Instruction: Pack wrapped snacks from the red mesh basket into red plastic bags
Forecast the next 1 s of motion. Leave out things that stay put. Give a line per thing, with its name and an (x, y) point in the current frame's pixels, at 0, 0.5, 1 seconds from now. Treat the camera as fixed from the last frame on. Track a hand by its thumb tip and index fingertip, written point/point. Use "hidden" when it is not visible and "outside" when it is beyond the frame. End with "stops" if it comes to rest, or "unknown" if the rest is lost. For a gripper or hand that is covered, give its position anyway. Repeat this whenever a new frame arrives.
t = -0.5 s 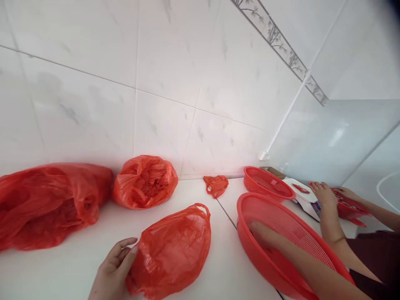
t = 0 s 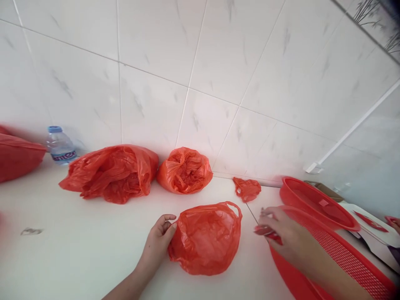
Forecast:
red plastic bag: (207, 238) (198, 242) (201, 244)
handful of wrapped snacks: (267, 233) (203, 229) (204, 232)
left hand: (178, 221)/(176, 220) (177, 222)/(175, 220) (180, 235)/(176, 217)
right hand: (263, 237)/(253, 235) (212, 234)/(205, 213) (229, 213)/(234, 207)

